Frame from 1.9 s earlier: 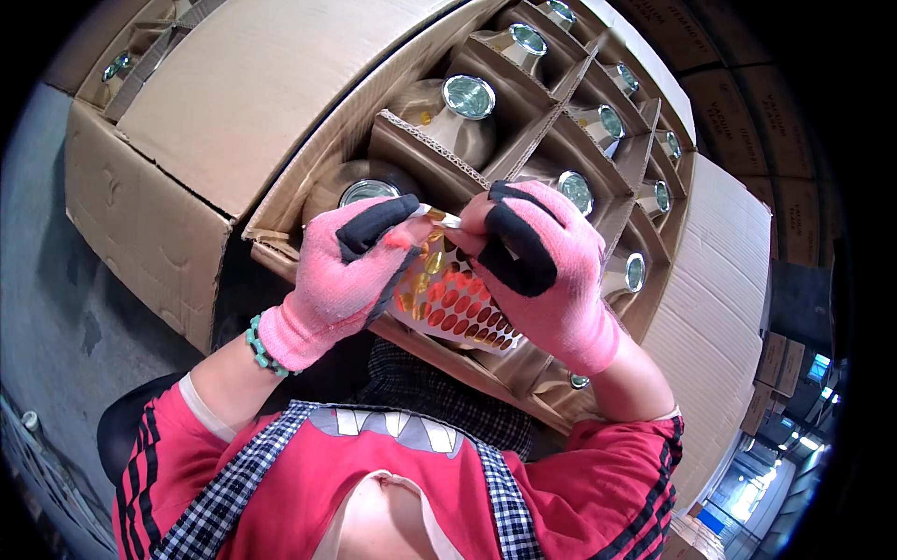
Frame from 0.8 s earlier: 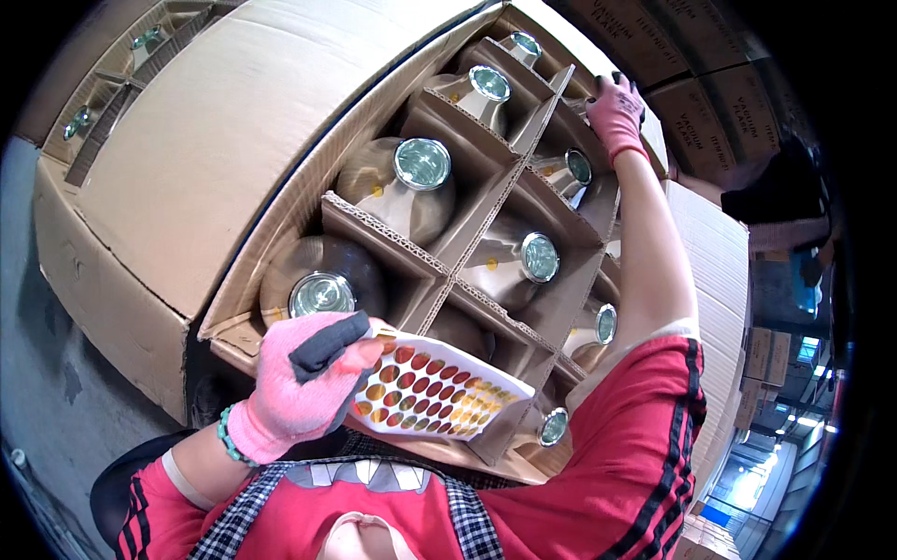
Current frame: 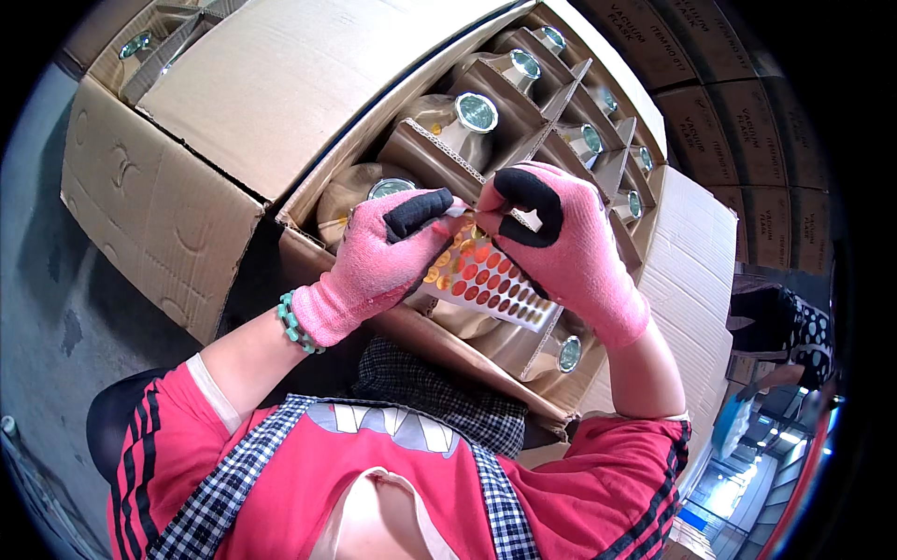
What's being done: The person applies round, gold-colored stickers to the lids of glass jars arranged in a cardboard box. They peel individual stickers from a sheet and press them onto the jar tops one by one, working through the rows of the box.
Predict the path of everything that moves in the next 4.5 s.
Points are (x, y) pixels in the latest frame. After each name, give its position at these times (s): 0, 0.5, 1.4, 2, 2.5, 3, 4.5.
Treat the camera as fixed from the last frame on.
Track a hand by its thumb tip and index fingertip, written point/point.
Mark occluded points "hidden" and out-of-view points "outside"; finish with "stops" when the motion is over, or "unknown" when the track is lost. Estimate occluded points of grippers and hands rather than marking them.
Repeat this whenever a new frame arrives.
sheet of round gold stickers: (479, 277) (479, 285) (498, 272) (498, 274) (496, 282) (396, 292) hidden
cardboard box flap: (294, 73) (294, 73) (294, 73) (294, 73) (294, 73) (294, 73) (485, 103)
left hand: (449, 226)/(459, 208) (456, 227)/(455, 206) (453, 249)/(450, 229) (461, 268)/(469, 245) (458, 252)/(464, 236) (342, 204)/(351, 197) (363, 396)/(375, 380)
right hand: (498, 225)/(498, 206) (485, 223)/(488, 204) (563, 39)/(568, 36) (544, 34)/(545, 27) (606, 49)/(598, 47) (722, 262)/(655, 198) (454, 240)/(509, 192)

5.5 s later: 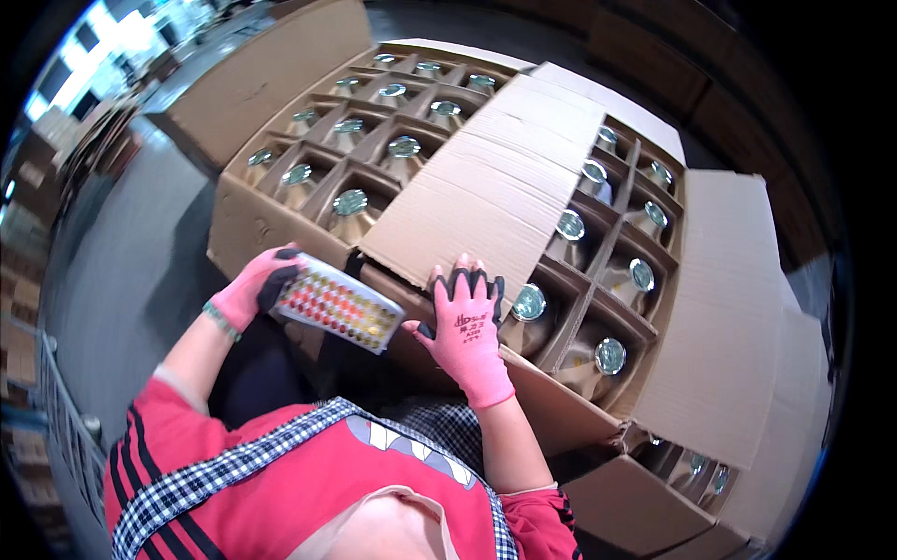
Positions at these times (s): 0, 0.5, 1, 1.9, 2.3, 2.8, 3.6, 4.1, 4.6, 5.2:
sheet of round gold stickers: (336, 305) (310, 325) (247, 277) (260, 178) (258, 202) (259, 206) (250, 211) stops
cardboard box flap: (493, 182) (479, 187) (444, 154) (412, 181) stops
left hand: (304, 257)/(306, 260) (288, 276)/(286, 278) (255, 250)/(266, 256) (252, 158)/(266, 156) (245, 174)/(263, 176) (252, 187)/(276, 189) (247, 189)/(269, 193) (244, 192)/(265, 197) (243, 190)/(261, 195) (247, 184)/(265, 192)
right hand: (417, 323)/(445, 270) (441, 322)/(454, 280) (366, 287)/(395, 233) (275, 173)/(304, 161) (288, 212)/(318, 205) (266, 222)/(291, 207) (265, 226)/(271, 211) (268, 232)/(268, 208) (268, 214)/(274, 207) (269, 216)/(279, 206)

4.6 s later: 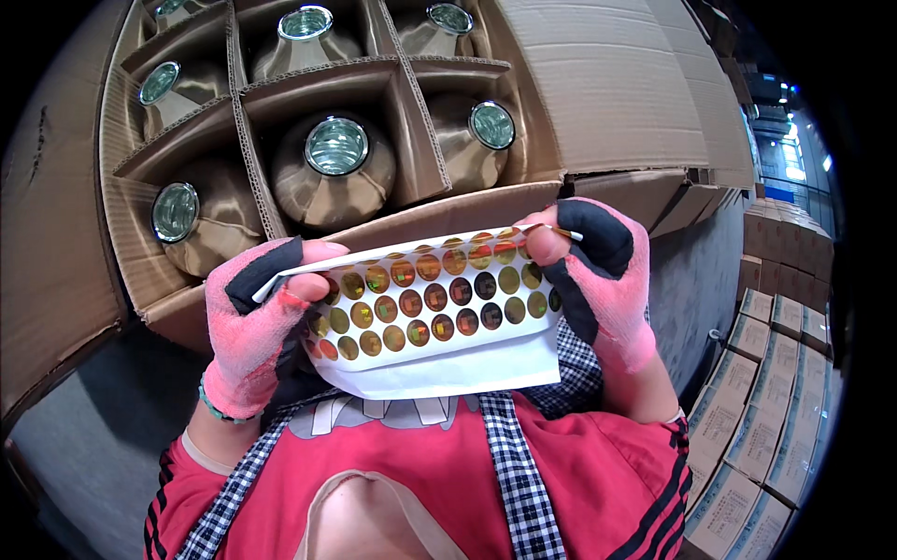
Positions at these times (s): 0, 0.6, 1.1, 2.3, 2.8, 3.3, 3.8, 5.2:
sheet of round gold stickers: (432, 301) (423, 296) (415, 291) (391, 293) (394, 288) (430, 354) (401, 315) (452, 316)
round gold sticker: hidden hidden (532, 223) (441, 164) (441, 164) hidden hidden hidden
round gold sticker: hidden hidden hidden hidden (493, 223) (388, 202) (318, 192) (318, 192)
left hand: (312, 292)/(329, 255) (302, 269)/(322, 242) (297, 263)/(311, 238) (316, 257)/(327, 238) (314, 251)/(325, 234) (411, 330)/(418, 314) (365, 284)/(369, 264) (443, 295)/(436, 270)
right hand: (529, 253)/(521, 229) (531, 252)/(529, 220) (540, 231)/(547, 222) (516, 238)/(525, 199) (517, 239)/(524, 212) (345, 182)/(341, 174) (401, 137)/(404, 81) (198, 237)/(195, 221)

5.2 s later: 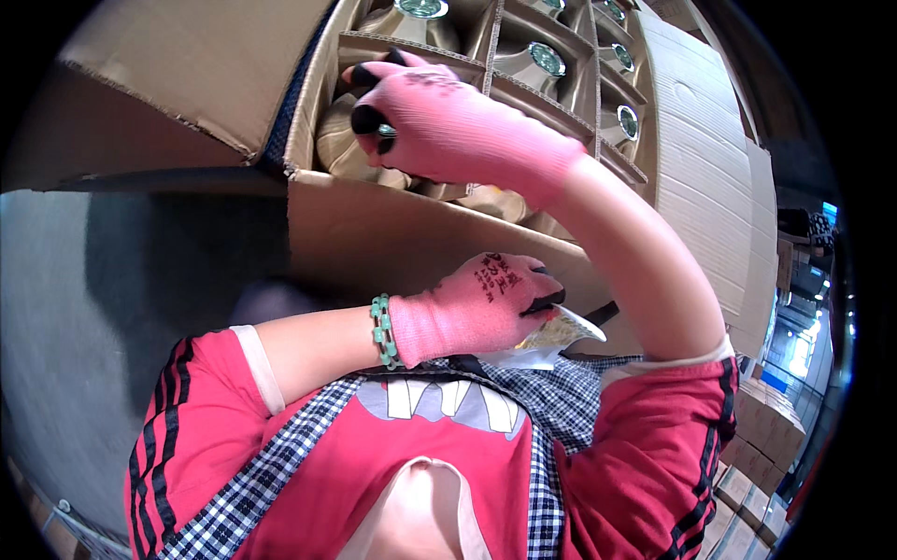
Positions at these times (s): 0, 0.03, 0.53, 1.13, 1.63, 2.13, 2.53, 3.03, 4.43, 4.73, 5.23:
sheet of round gold stickers: (549, 336) (552, 335) (563, 309) (597, 244) (608, 257) (582, 242) (579, 237) (580, 249) (580, 217) stops
left hand: (554, 316)/(552, 296) (553, 314)/(551, 293) (566, 279)/(567, 253) (561, 170)/(563, 151) (575, 200)/(584, 179) (548, 177)/(538, 159) (542, 166)/(531, 153) (546, 179)/(532, 165) (544, 152)/(528, 136) (552, 153)/(532, 136) (546, 146)/(527, 131)
right hand: (385, 145)/(388, 130) (370, 146)/(374, 132) (359, 51)/(361, 4) (698, 251)/(702, 226) (685, 243)/(700, 234) (649, 227)/(662, 205) (644, 236)/(656, 215) (671, 143)/(677, 137) (641, 188)/(659, 166) (641, 195)/(651, 168) (647, 194)/(662, 184)

